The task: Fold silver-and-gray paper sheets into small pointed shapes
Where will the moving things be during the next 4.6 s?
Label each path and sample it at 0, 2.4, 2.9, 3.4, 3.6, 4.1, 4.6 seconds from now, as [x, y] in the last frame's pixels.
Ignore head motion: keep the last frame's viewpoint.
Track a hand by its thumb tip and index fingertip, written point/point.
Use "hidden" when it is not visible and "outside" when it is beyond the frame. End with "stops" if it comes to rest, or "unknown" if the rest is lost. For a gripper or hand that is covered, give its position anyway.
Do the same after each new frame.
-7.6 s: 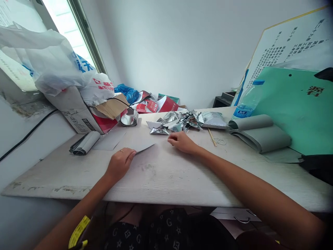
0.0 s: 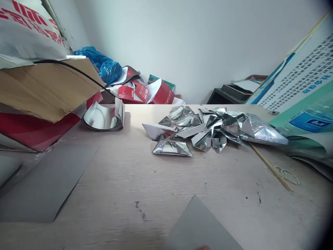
silver-and-gray paper sheet: [203, 228] [203, 228] [203, 228] [203, 228] [203, 228] [176, 197] [176, 163]

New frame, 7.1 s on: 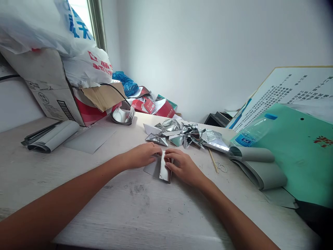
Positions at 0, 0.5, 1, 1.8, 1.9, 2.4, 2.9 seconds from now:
left hand: [154, 159]/[161, 157] [158, 158]/[164, 164] [155, 158]/[163, 163] [156, 162]/[163, 160] [156, 162]/[164, 160] [156, 162]/[163, 165] [155, 162]/[163, 165]

